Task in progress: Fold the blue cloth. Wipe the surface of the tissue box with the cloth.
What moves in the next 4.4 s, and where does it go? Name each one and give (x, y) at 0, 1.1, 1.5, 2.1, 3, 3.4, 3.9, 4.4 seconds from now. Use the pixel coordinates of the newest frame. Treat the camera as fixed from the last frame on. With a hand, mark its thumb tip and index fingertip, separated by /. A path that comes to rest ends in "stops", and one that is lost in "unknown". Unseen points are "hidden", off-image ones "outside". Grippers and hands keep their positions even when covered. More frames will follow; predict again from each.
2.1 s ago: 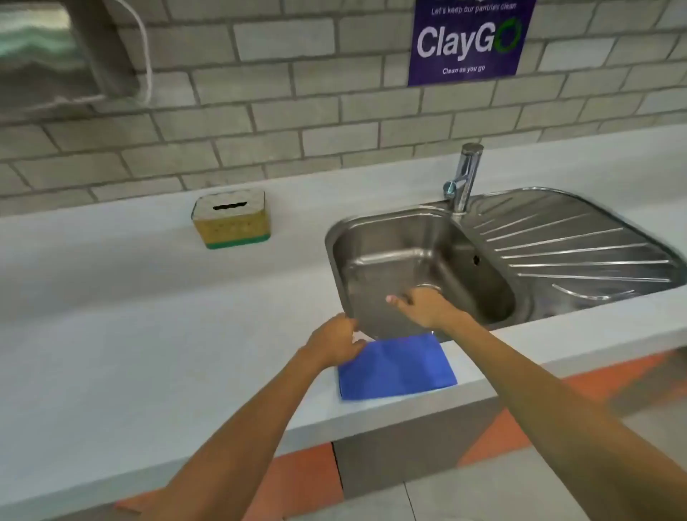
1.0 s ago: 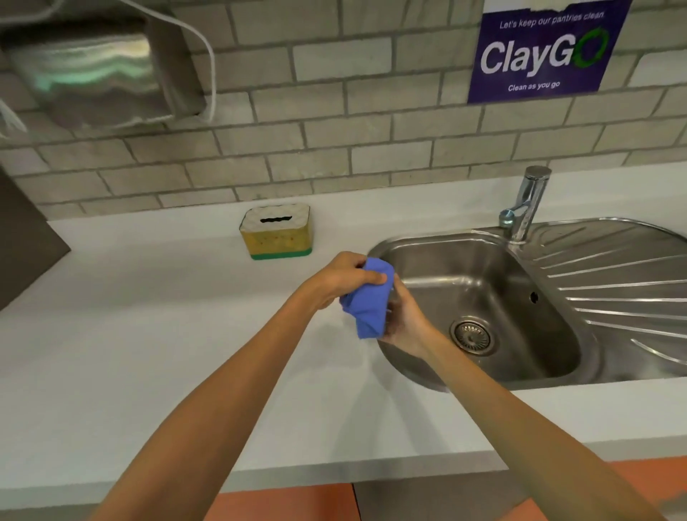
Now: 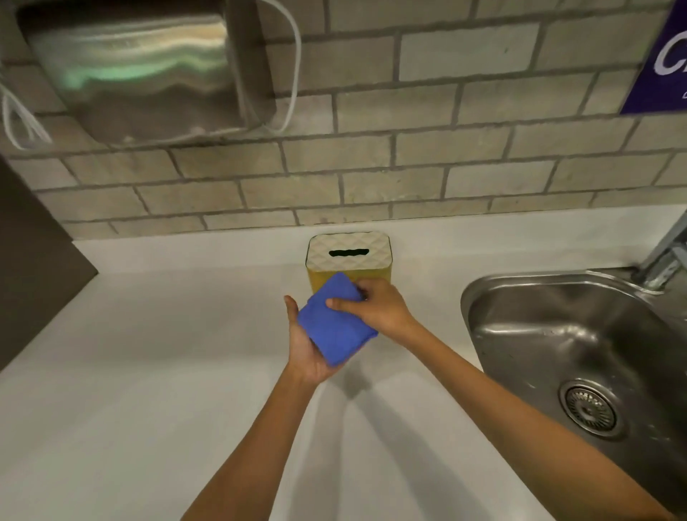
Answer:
blue cloth: (337, 320) (302, 268) (298, 293) (293, 304) (327, 302) (326, 297) (338, 313) (336, 312)
yellow tissue box with white lid and green base: (349, 261) (351, 267) (357, 306) (358, 332) (364, 324) stops
left hand: (294, 293)/(350, 295) (317, 259)/(308, 265) (309, 279)/(307, 292) (306, 290)/(299, 312) (341, 306)/(320, 285) (334, 298)/(315, 275) (360, 322)/(348, 293) (352, 322)/(344, 295)
right hand: (328, 297)/(338, 296) (383, 267)/(378, 268) (392, 289)/(397, 302) (397, 298)/(417, 307) (383, 291)/(389, 293) (383, 298)/(393, 295) (393, 294)/(395, 291) (389, 299)/(398, 304)

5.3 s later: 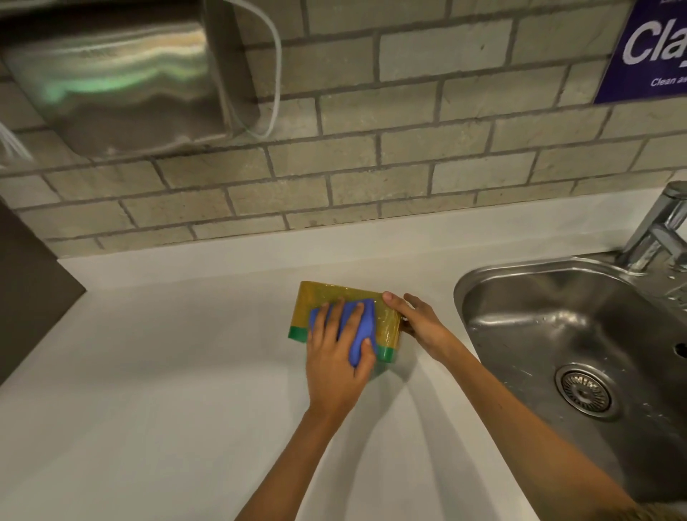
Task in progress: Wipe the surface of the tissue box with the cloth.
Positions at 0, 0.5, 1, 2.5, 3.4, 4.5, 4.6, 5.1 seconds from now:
blue cloth: (350, 327) (337, 319) (352, 328) (283, 325) (290, 330) (297, 328) (296, 324) (318, 298)
yellow tissue box with white lid and green base: (346, 319) (343, 320) (344, 320) (331, 310) (347, 311) (356, 324) (356, 320) (365, 316)
left hand: (365, 335)/(353, 305) (358, 324)/(341, 298) (369, 334)/(358, 302) (306, 319)/(286, 324) (297, 307)/(292, 306) (309, 288)/(305, 319) (309, 284)/(304, 316) (337, 301)/(308, 270)
right hand: (382, 292)/(398, 291) (381, 293)/(400, 292) (378, 292)/(396, 295) (314, 361)/(334, 312) (399, 304)/(404, 290) (399, 292)/(404, 307) (397, 290)/(399, 301) (399, 279)/(377, 297)

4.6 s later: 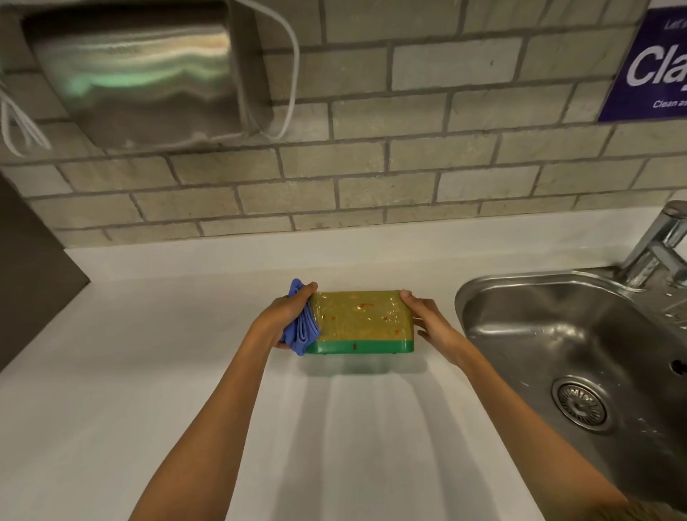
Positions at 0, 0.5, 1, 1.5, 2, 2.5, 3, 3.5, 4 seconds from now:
blue cloth: (301, 322) (324, 297) (326, 301) (340, 323) (323, 313) (335, 319) (345, 313) (351, 315) (323, 298)
left hand: (315, 283)/(308, 314) (342, 301)/(315, 270) (337, 306)/(322, 278) (368, 333)/(363, 303) (340, 319)/(329, 294) (360, 317)/(352, 297) (372, 304)/(360, 293) (380, 317)/(367, 295) (339, 297)/(324, 273)
right hand: (401, 294)/(401, 306) (404, 283)/(380, 300) (402, 288)/(383, 308) (404, 293)/(387, 315) (400, 292)/(387, 318) (404, 292)/(388, 315) (405, 293)/(389, 317) (402, 292)/(385, 320) (393, 290)/(389, 315)

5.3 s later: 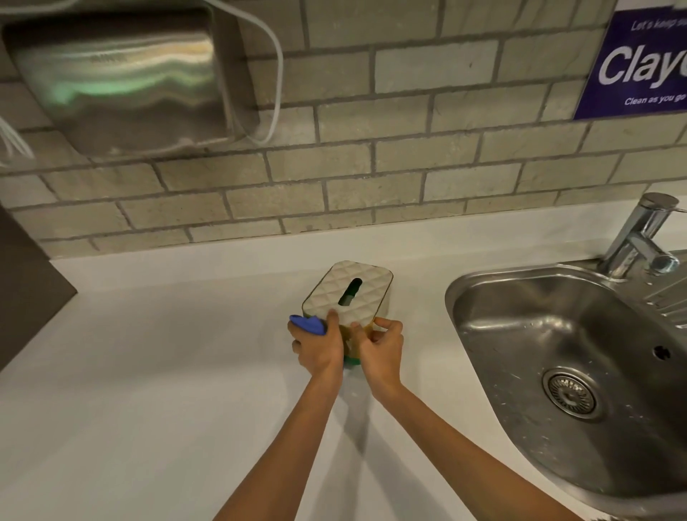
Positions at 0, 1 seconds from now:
blue cloth: (307, 324) (307, 303)
yellow tissue box with white lid and green base: (348, 304) (359, 295)
left hand: (334, 311)/(298, 320) (314, 302)/(307, 296)
right hand: (353, 322)/(372, 320) (388, 292)/(400, 288)

